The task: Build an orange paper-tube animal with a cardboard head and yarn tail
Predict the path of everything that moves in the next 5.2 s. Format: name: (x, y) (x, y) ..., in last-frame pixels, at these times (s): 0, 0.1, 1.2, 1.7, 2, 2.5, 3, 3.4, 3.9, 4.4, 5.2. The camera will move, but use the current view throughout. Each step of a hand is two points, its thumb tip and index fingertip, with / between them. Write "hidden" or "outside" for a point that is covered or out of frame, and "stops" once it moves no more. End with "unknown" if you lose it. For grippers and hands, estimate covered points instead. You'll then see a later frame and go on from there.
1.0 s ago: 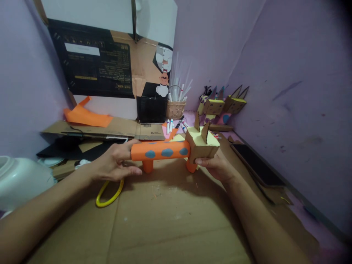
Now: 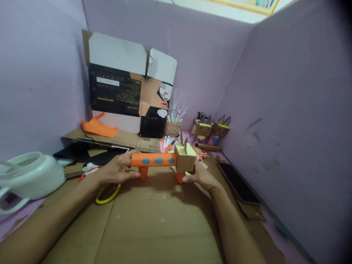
right hand: (182, 180)/(179, 156) (185, 182)/(180, 158) (180, 179)/(180, 170) (179, 176)/(180, 171) (181, 180)/(179, 169) (204, 152)/(195, 149) (195, 158)/(190, 147) (183, 165)/(187, 147) stops

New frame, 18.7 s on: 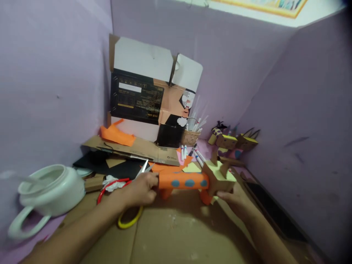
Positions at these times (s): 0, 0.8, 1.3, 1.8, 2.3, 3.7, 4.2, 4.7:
orange paper-tube animal with cardboard head: (194, 181) (193, 180) (210, 162) (205, 167) (206, 171) (210, 169) stops
black yarn bundle: (98, 159) (98, 159) (98, 159) (98, 159) (98, 159) (98, 159) (107, 157) (117, 155)
left hand: (151, 191)/(167, 195) (159, 195)/(164, 199) (164, 175)/(166, 171) (166, 182)/(163, 171) (150, 172)/(146, 162) (66, 166)/(65, 155) (108, 154)/(96, 149) (123, 162)/(122, 154)
right hand: (216, 191)/(211, 175) (222, 194)/(219, 176) (236, 178)/(227, 173) (230, 186)/(231, 171) (231, 189)/(233, 172) unknown

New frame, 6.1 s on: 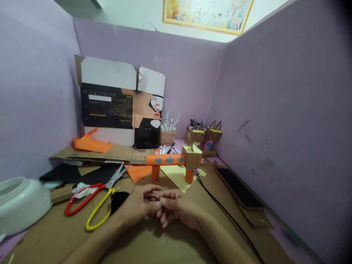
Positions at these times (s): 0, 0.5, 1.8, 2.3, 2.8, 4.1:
left hand: (162, 205)/(165, 194) (162, 205)/(162, 214) (157, 193)/(159, 191) (155, 199)/(152, 202) (151, 201)/(149, 205) (151, 197)/(154, 201)
right hand: (159, 200)/(156, 204) (158, 208)/(159, 192) (162, 189)/(159, 192) (160, 193)/(155, 205) (162, 193)/(161, 188) (159, 197)/(156, 193)

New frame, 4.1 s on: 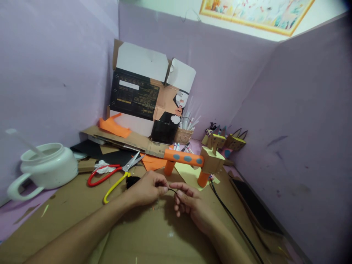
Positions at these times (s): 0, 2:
left hand: (166, 190)/(167, 194) (168, 197)/(162, 202)
right hand: (175, 191)/(170, 187) (184, 183)/(180, 184)

